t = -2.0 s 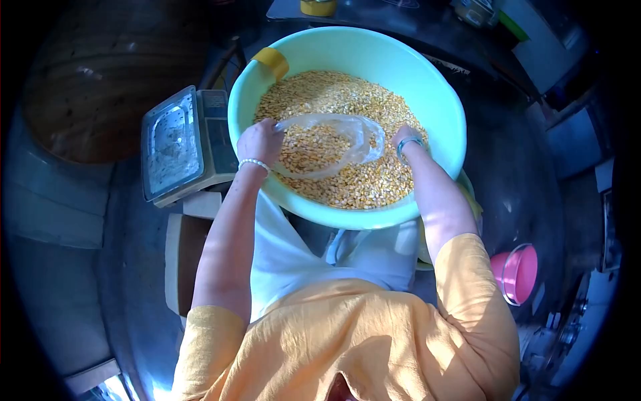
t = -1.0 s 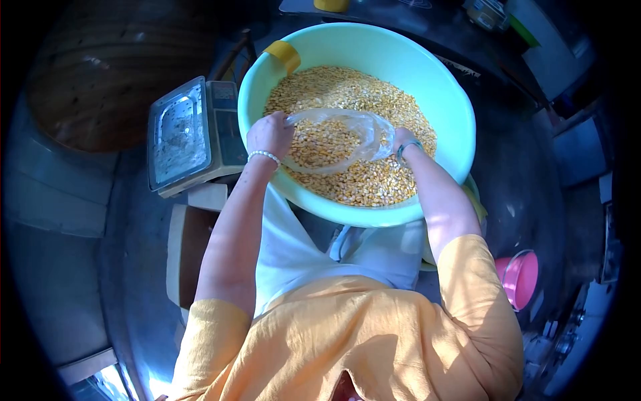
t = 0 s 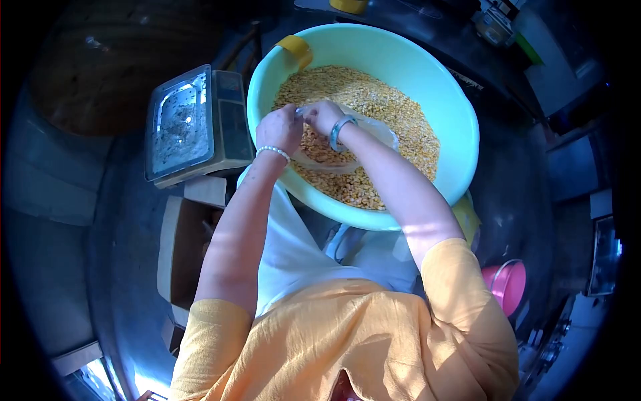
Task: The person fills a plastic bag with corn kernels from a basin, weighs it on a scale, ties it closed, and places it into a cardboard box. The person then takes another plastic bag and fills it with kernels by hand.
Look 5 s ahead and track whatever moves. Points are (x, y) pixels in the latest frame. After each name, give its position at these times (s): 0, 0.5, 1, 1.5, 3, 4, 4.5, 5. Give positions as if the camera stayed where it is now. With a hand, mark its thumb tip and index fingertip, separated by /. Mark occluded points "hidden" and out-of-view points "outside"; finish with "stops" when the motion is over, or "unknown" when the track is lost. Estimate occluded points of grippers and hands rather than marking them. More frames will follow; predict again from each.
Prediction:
clear plastic bag of corn kernels: (334, 143) (340, 140) (341, 141) (342, 141) (331, 142) (335, 143) (333, 140) (334, 130)
left hand: (298, 113)/(294, 116) (302, 115)/(295, 119) (303, 119)/(295, 122) (301, 118)/(296, 121) (299, 118)/(296, 120) (294, 129)/(293, 129) (292, 118)/(293, 114) (293, 111)/(290, 110)
right hand: (303, 118)/(309, 121) (384, 103)/(378, 100) (369, 156)/(376, 147) (366, 160)/(370, 145) (326, 119)/(334, 124) (362, 127)/(364, 126) (365, 114)/(362, 114) (362, 98)/(363, 101)

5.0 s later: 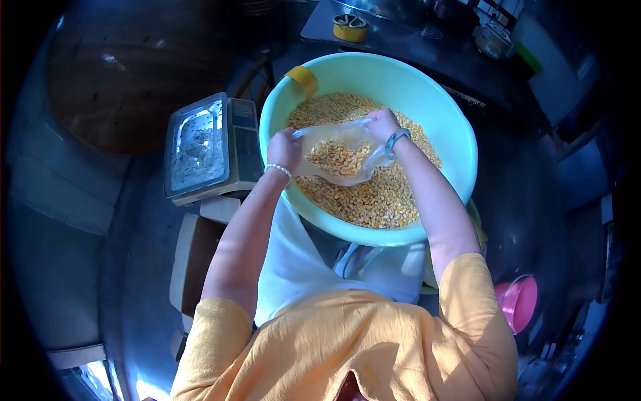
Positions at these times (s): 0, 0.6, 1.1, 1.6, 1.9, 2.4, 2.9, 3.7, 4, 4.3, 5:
clear plastic bag of corn kernels: (338, 154) (252, 119) (188, 137) (191, 139) (180, 132) (197, 140) (198, 139) (196, 146) stops
left hand: (299, 138)/(297, 137) (204, 116)/(208, 114) (164, 149)/(168, 150) (174, 164)/(174, 165) (175, 148)/(174, 140) (185, 159)/(186, 160) (191, 153)/(190, 151) (343, 196)/(344, 181) (344, 193)/(341, 186) (342, 191)/(340, 185) (341, 188)/(339, 184)
right hand: (362, 124)/(364, 127) (264, 70)/(271, 72) (184, 96)/(188, 97) (181, 107)/(179, 101) (197, 120)/(193, 117) (297, 148)/(291, 147) (323, 160)/(317, 159) (347, 174)/(346, 172) (347, 175)/(347, 175) stops

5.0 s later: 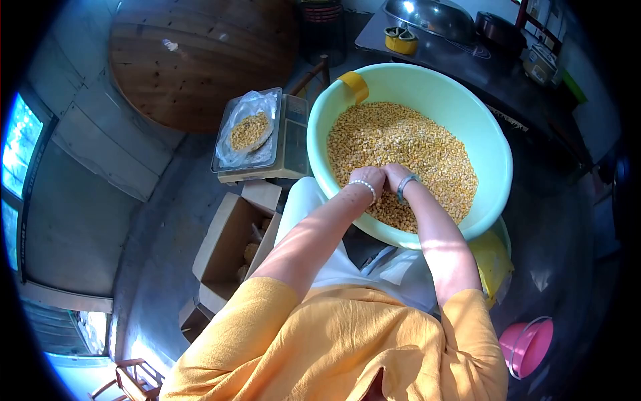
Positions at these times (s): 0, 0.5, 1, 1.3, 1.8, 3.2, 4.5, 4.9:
left hand: (376, 188)/(375, 184) (383, 190)/(376, 185) (378, 193)/(376, 189) (378, 192)/(377, 189) (378, 190)/(379, 187) (377, 197)/(377, 193) (230, 118)/(236, 117) (239, 114)/(246, 113)

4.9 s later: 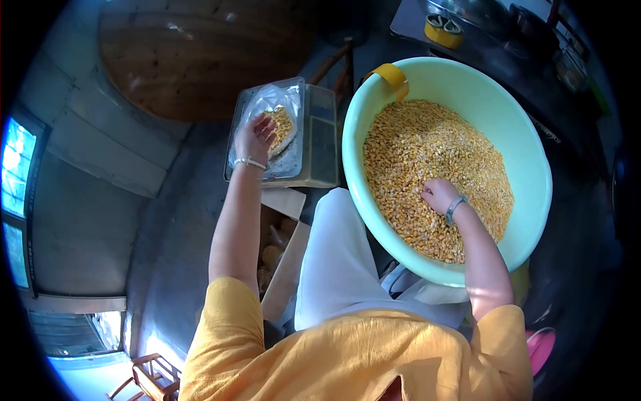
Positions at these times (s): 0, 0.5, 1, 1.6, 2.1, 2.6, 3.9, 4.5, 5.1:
left hand: (255, 118)/(264, 115) (413, 210)/(407, 203) (409, 206)/(406, 203) (413, 196)/(405, 195) (350, 127)/(351, 138) (251, 119)/(254, 118) (408, 220)/(403, 214) (412, 211)/(405, 208) (333, 190)/(326, 176)

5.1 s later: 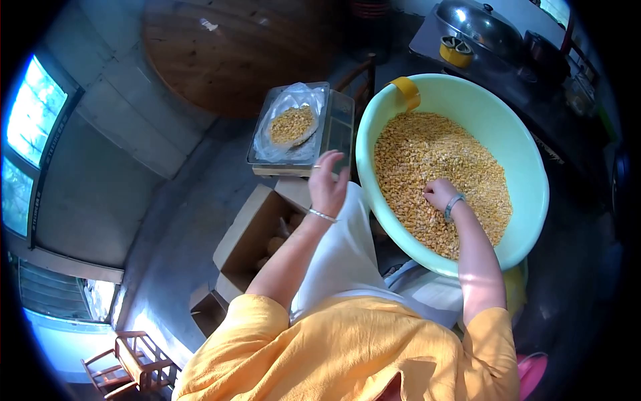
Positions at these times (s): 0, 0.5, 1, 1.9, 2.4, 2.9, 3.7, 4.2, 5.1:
clear plastic bag of corn kernels: (290, 123) (290, 123) (292, 124) (291, 123) (291, 123) (292, 125) (303, 123) (303, 125) (320, 88)
left hand: (345, 170)/(340, 156) (269, 150)/(260, 161) (270, 149)/(263, 160) (267, 149)/(269, 156) (260, 140)/(256, 141) (258, 128)/(238, 129) (300, 83)/(285, 91) (300, 94)/(289, 94) (318, 2)/outside

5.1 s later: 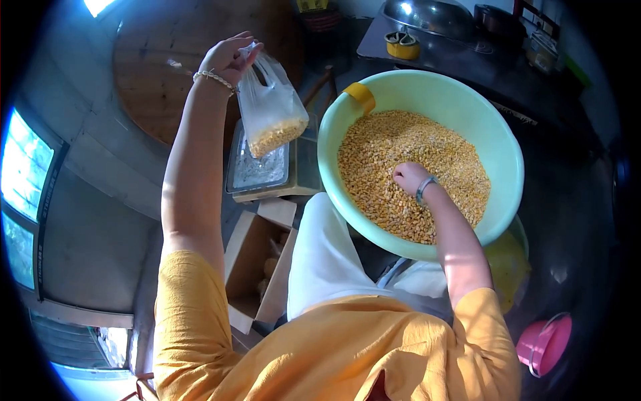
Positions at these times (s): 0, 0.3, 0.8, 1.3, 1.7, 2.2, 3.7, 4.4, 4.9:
clear plastic bag of corn kernels: (272, 112) (336, 110) (401, 172) (393, 163) (395, 172) (401, 176) (412, 185) (408, 182) (414, 183)
left hand: (249, 38)/(249, 34) (322, 32)/(323, 24) (406, 118)/(405, 113) (349, 110)/(352, 105) (370, 117)/(374, 118) (420, 125)/(422, 130) (410, 151)/(406, 144) (411, 148)/(399, 129) (396, 163)/(399, 162)
right hand: (396, 177)/(395, 178) (405, 146)/(408, 141) (399, 151)/(398, 139) (438, 127)/(430, 134) (422, 134)/(417, 142) (399, 156)/(395, 158) (416, 152)/(409, 155) (424, 135)/(408, 150) (427, 145)/(414, 161)

